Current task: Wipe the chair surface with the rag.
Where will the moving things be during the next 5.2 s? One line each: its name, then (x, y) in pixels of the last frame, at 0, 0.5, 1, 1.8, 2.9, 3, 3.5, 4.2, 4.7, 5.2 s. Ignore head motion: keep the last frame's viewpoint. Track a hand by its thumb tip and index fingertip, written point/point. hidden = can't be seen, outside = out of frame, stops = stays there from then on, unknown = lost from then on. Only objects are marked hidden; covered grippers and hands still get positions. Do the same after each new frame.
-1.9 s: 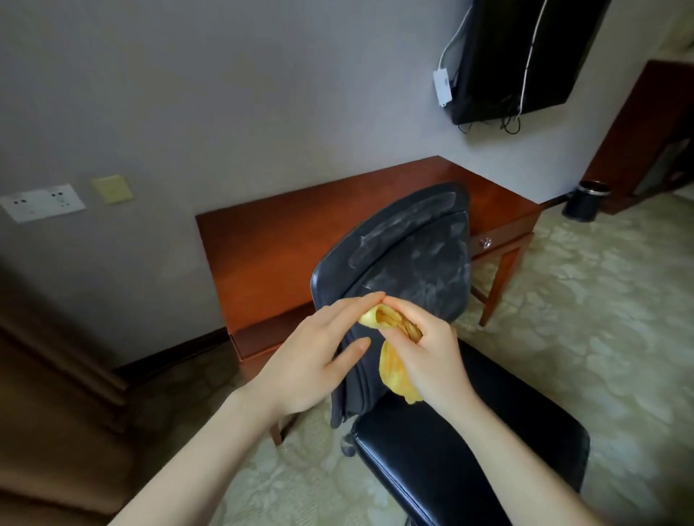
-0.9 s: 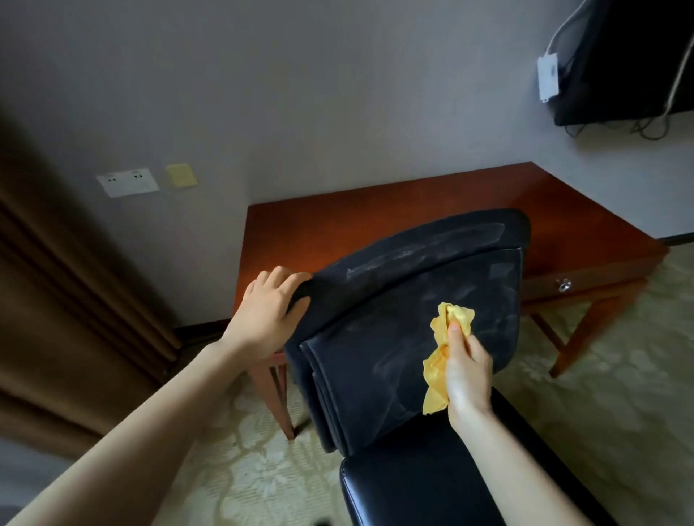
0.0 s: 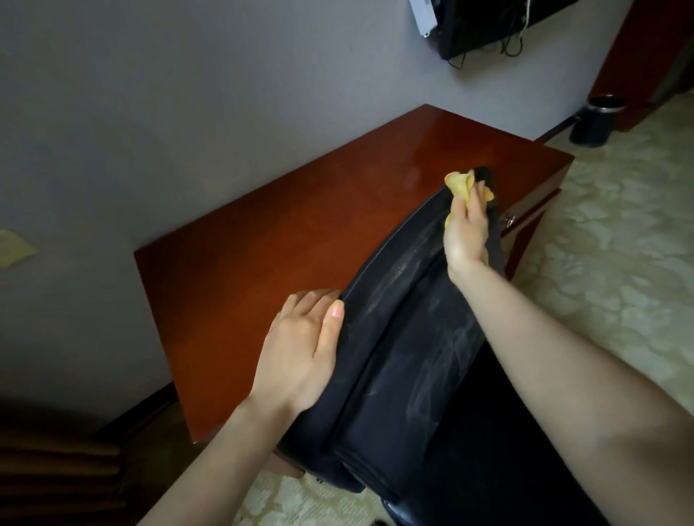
yellow cleaning rag: (464, 191) (372, 341) (418, 223) (409, 221) (364, 288) (387, 255) (345, 317) (341, 409) (427, 227) (424, 212)
black leather swivel chair: (403, 363) (435, 352) (418, 370) (410, 364) (412, 378) (413, 377) (426, 356) (426, 358) (415, 363) (404, 362)
left hand: (334, 300)/(345, 290) (338, 316)/(341, 300) (342, 326)/(334, 300) (304, 315)/(329, 328) (251, 445)/(256, 386) (251, 441)/(257, 383) (230, 435)/(243, 374) (261, 397)/(271, 351) (320, 349)/(317, 315) (323, 328)/(324, 292)
right hand: (461, 195)/(473, 175) (342, 378)/(327, 341) (419, 216)/(408, 188) (406, 217)/(398, 193) (371, 293)/(332, 266) (389, 248)/(365, 221) (330, 333)/(302, 299) (364, 410)/(312, 428) (426, 219)/(410, 187) (423, 220)/(436, 193)

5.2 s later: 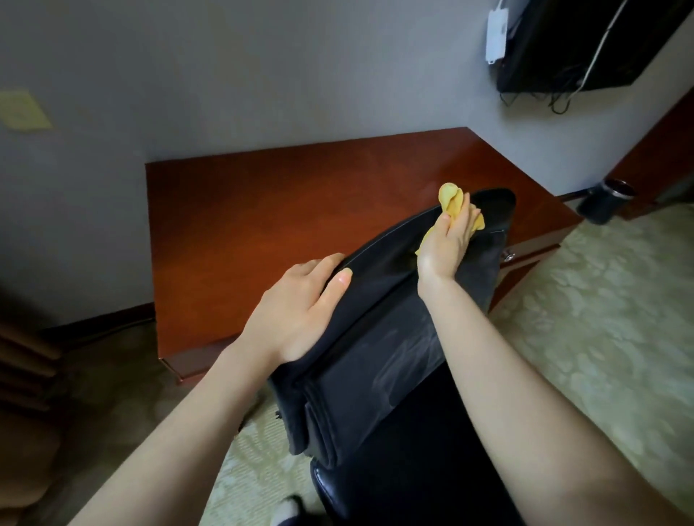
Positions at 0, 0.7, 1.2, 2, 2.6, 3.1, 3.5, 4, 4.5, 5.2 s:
yellow cleaning rag: (453, 210) (527, 263) outside outside outside outside outside (508, 208) (543, 218) outside
black leather swivel chair: (385, 342) (435, 314) (547, 316) (547, 316) (547, 316) (547, 316) (547, 316) (503, 293) (536, 288) (639, 323)
left hand: (346, 269)/(347, 245) (469, 244)/(451, 221) outside outside outside outside (670, 305)/(648, 302) (554, 289)/(521, 278) (548, 282)/(512, 260) (584, 310)/(574, 258)
right hand: (450, 216)/(469, 197) (537, 243)/(534, 216) outside outside outside outside (691, 242)/outside (513, 199)/(501, 204) (546, 212)/(539, 215) outside

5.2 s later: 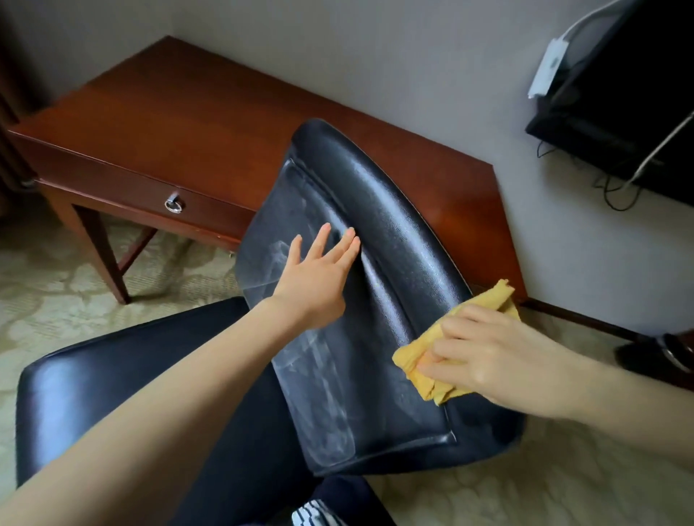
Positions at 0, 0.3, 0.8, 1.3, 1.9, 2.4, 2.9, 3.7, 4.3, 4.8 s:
yellow cleaning rag: (447, 347) (399, 251) (290, 143) (344, 276) (435, 407) (376, 315) (400, 408) (390, 301) (370, 380) (328, 259)
black leather swivel chair: (352, 320) (358, 317) (364, 302) (347, 307) stops
left hand: (327, 286)/(356, 229) (315, 275)/(356, 226) (318, 277)/(352, 216) (245, 311)/(274, 278) (330, 308)/(376, 255) (332, 273)/(379, 251) (321, 282)/(381, 250) (319, 271)/(378, 252) (294, 299)/(332, 255) (186, 333)/(221, 286)
right hand: (454, 348)/(445, 369) (415, 232)/(394, 252) (287, 125)/(279, 138) (348, 282)/(335, 287) (442, 403)/(444, 433) (382, 331)/(378, 339) (397, 416)/(401, 438) (384, 300)/(377, 309) (369, 398)/(369, 406) (348, 252)/(347, 268)

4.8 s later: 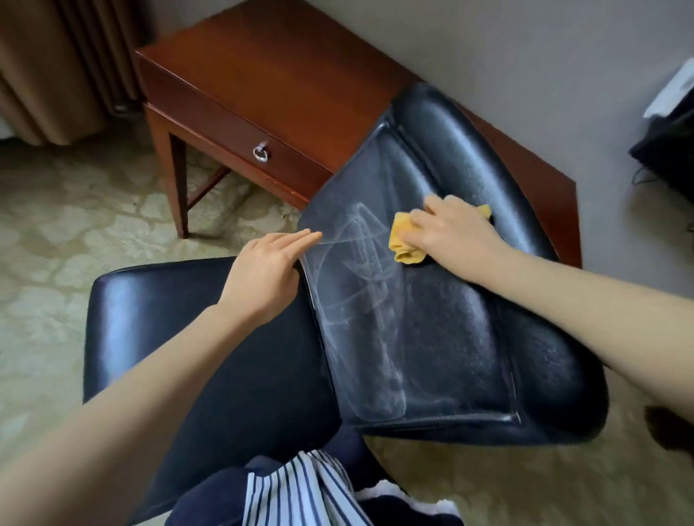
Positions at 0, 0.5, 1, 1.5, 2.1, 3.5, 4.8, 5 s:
yellow cleaning rag: (418, 234) (376, 301) (483, 366) (535, 220) (462, 393) (367, 389) (377, 231) (403, 276)
left hand: (280, 271)/(313, 237) (289, 285)/(312, 247) (377, 297)/(403, 249) (389, 305)/(410, 252) (384, 302)/(410, 251) (291, 320)/(307, 293) (386, 325)/(394, 288) (374, 314)/(382, 308)
right hand: (439, 232)/(435, 247) (378, 333)/(374, 328) (488, 359)/(468, 371) (555, 231)/(518, 211) (464, 394)/(447, 397) (382, 415)/(381, 419) (406, 259)/(401, 257) (432, 303)/(428, 302)

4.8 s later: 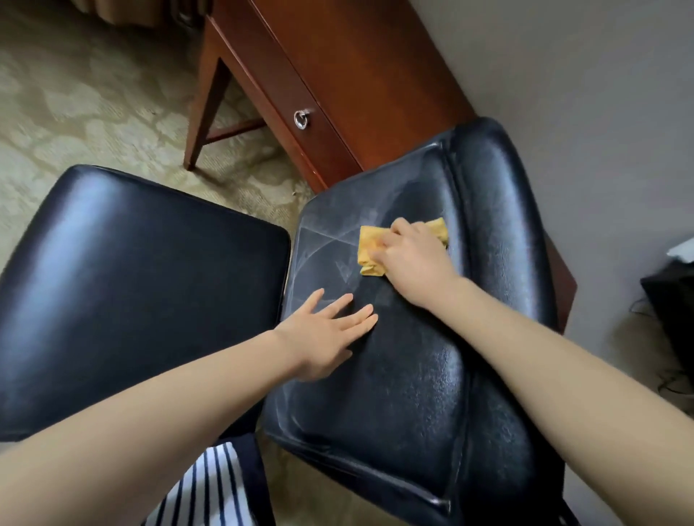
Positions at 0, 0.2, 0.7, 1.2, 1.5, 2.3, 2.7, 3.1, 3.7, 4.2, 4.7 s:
yellow cleaning rag: (386, 246) (392, 303) (459, 245) (411, 155) (402, 176) (404, 183) (378, 175) (370, 253) (402, 174) (342, 209) (381, 267)
left hand: (352, 346)/(378, 311) (345, 329)/(355, 326) (399, 285)/(407, 228) (422, 282)/(415, 232) (422, 280)/(416, 232) (388, 319)/(392, 274) (384, 320)/(391, 277) (375, 304)/(369, 300) (369, 318)/(380, 284) (375, 327)/(378, 289) (374, 325)/(379, 296)
right hand: (402, 287)/(398, 282) (409, 344)/(406, 342) (491, 253)/(461, 250) (417, 154)/(396, 153) (402, 185)/(386, 187) (412, 182)/(401, 192) (381, 179)/(368, 178) (370, 259)/(356, 264) (410, 174)/(401, 186) (340, 216)/(332, 215) (376, 280)/(365, 284)

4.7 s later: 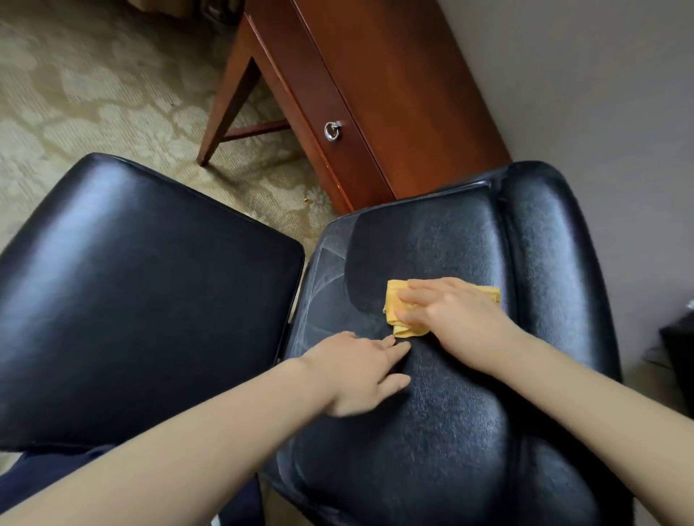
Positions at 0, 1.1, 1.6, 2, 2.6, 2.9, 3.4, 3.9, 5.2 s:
yellow cleaning rag: (414, 306) (341, 290) (447, 334) (438, 231) (316, 336) (295, 424) (355, 431) (333, 388) outside
left hand: (407, 375)/(409, 338) (324, 354)/(317, 339) (371, 373)/(365, 345) (398, 399)/(391, 349) (266, 448)/(281, 355) (239, 386)/(287, 336) (234, 416)/(282, 357) (180, 520)/(230, 430) outside
right hand: (409, 321)/(393, 321) (334, 300)/(328, 295) (463, 346)/(440, 352) (448, 244)/(426, 238) (304, 357)/(300, 344) (283, 445)/(284, 437) (361, 442)/(339, 438) (304, 406)/(299, 395) outside/(332, 503)

